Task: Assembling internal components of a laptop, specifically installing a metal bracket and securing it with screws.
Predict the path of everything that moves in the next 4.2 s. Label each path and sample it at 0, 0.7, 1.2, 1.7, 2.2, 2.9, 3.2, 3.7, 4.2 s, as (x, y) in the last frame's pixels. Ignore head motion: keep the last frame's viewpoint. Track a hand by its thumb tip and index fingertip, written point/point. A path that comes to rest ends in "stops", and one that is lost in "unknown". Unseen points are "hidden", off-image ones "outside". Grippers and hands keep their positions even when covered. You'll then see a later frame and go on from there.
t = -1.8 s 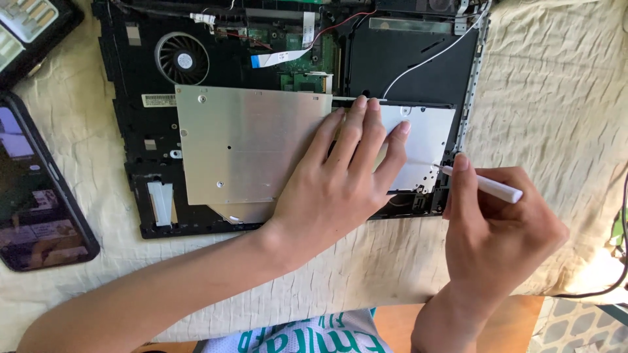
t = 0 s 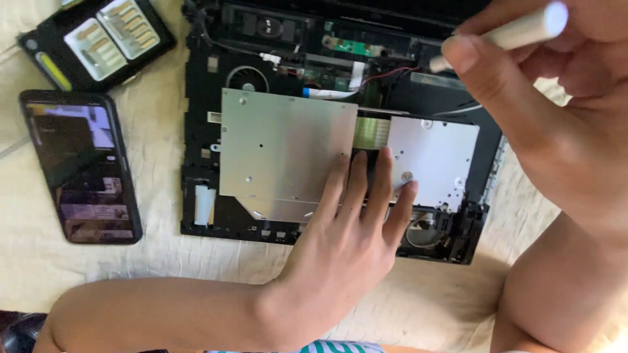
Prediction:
white precision screwdriver: hidden hidden hidden hidden (573, 42) (543, 63) (555, 50) (513, 174) (540, 192)
silver optical drive with metal bracket plate: (343, 159) (330, 169) stops
left hand: (376, 225)/(403, 177) (167, 43)/(170, 21) unknown

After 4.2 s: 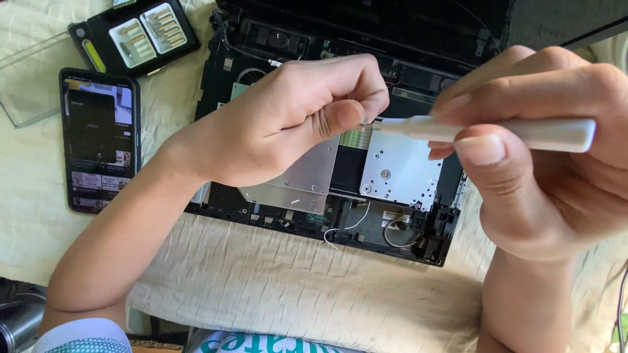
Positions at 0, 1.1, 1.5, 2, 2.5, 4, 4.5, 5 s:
white precision screwdriver: (486, 131) (456, 112) (413, 182) (394, 194) (389, 190) hidden hidden (389, 195)
tiny screw: (366, 124) (360, 104) hidden hidden hidden hidden hidden hidden
left hand: (371, 114)/(352, 130) (360, 82)/(373, 51) (382, 205)/(377, 172) (364, 201)/(367, 192) (364, 196)/(362, 192) (381, 215)/(382, 190) (382, 201)/(405, 183) (368, 202)/(401, 201)
right hand: (406, 121)/(425, 103) (374, 148)/(394, 141) (379, 189)/(396, 186) (385, 198)/(388, 192) (387, 193)/(389, 192) unknown

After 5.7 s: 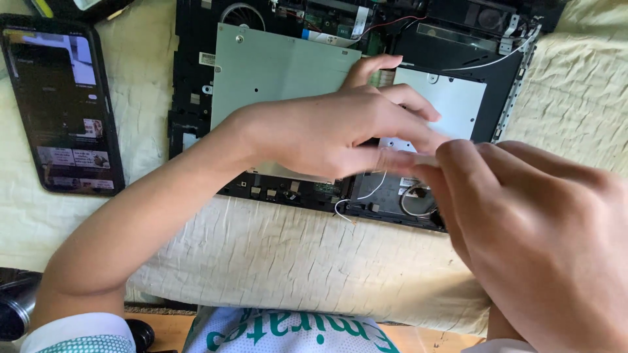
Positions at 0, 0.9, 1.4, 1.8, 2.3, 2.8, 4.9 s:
white precision screwdriver: (430, 161) (411, 158) (417, 160) (430, 157) (432, 163) (429, 163) (578, 144)
left hand: (404, 186)/(447, 148) (394, 174)/(410, 173) (399, 177)/(402, 162) (396, 157)/(407, 161) (394, 172)/(387, 177) (384, 171)/(381, 175) outside
right hand: (430, 166)/(456, 180) (435, 165)/(432, 173) (431, 163)/(447, 197) (445, 173)/(438, 165) (439, 168)/(453, 185) (442, 159)/(453, 188) (546, 153)/(579, 136)

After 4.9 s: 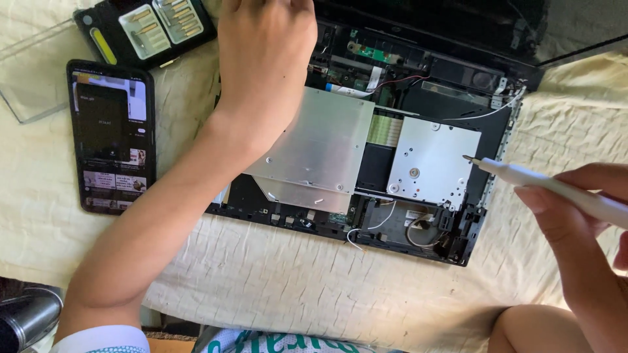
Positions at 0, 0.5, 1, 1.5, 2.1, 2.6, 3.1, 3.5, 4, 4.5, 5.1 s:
white precision screwdriver: (554, 188) (553, 150) (565, 151) (583, 163) (553, 151) (567, 207) (497, 236) (491, 227) (482, 227) (483, 223) (489, 232)
tiny screw: hidden hidden (441, 117) (483, 121) (470, 101) hidden hidden hidden hidden hidden hidden
left hand: (285, 20)/(300, 3) (380, 57)/(370, 66) (432, 122)/(434, 116) (468, 120)/(473, 121) (468, 121)/(481, 108) (498, 218)/outside (425, 214)/(447, 197) (418, 212)/(448, 198) (428, 208)/(446, 197) (431, 206)/(445, 196) (438, 213)/(443, 210)
right hand: (529, 194)/(554, 181) (532, 158)/(567, 150) (539, 159)/(578, 148) (545, 171)/(619, 147) (526, 157)/(587, 132) (580, 258)/(573, 252) (479, 229)/(498, 230) (472, 221)/(491, 219) (463, 222)/(487, 229) (468, 219)/(489, 223) (467, 225)/(490, 225)

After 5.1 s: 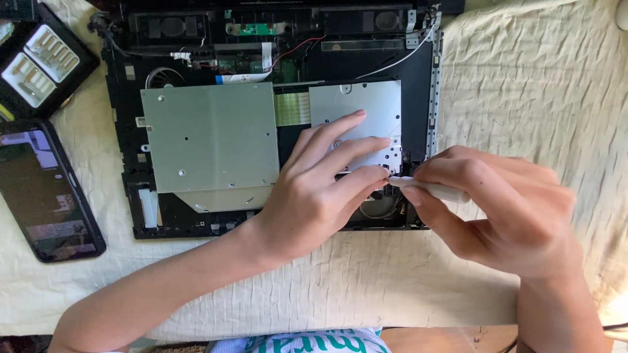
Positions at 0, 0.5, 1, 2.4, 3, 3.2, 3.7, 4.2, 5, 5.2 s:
white precision screwdriver: (429, 188) (435, 197) (444, 252) (445, 213) (450, 207) (426, 189) (424, 180) (424, 178) (423, 181) (423, 193)
left hand: (379, 180)/(379, 175) (383, 187)/(381, 181) (364, 190)/(388, 188) (377, 227)/(382, 210) (374, 180)/(394, 155) (369, 184)/(390, 163) (354, 182)/(387, 169) (355, 182)/(386, 171) (401, 182)/(406, 171) (400, 189)/(410, 182)
right hand: (407, 186)/(425, 181) (407, 193)/(430, 187) (416, 275)/(443, 242) (457, 225)/(451, 201) (421, 198)/(443, 195) (403, 184)/(423, 180) (402, 174)/(421, 171) (401, 174)/(422, 168) (397, 181)/(425, 151) (422, 189)/(437, 185)

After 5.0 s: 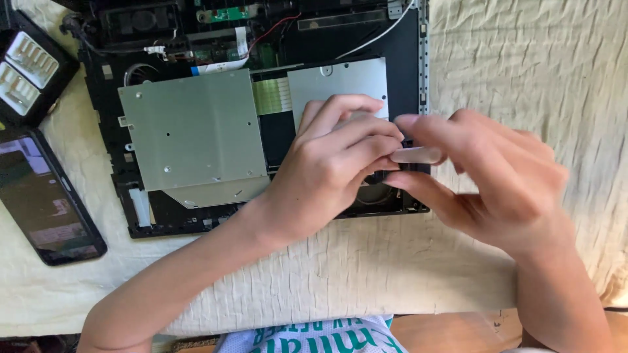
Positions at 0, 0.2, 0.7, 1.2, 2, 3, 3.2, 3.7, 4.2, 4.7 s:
white precision screwdriver: (414, 156) (414, 169) (397, 161) (431, 167) (463, 155) (498, 151) (488, 149) (477, 155) (448, 169) (428, 156)
left hand: (393, 159)/(396, 147) (393, 167)/(402, 158) (392, 167)/(408, 153) (405, 170)/(402, 165) (401, 168)/(388, 154) (397, 167)/(398, 154) (398, 166)/(403, 148) (399, 159)/(407, 153) (403, 172)/(401, 151) (404, 154)/(427, 121)
right hand: (387, 158)/(413, 123) (413, 164)/(428, 159) (396, 189)/(402, 157) (425, 139)/(449, 186) (474, 147)/(515, 188) (500, 155)/(523, 150) (482, 150)/(527, 187) (476, 181)/(486, 131) (447, 154)/(478, 216) (437, 162)/(431, 150)

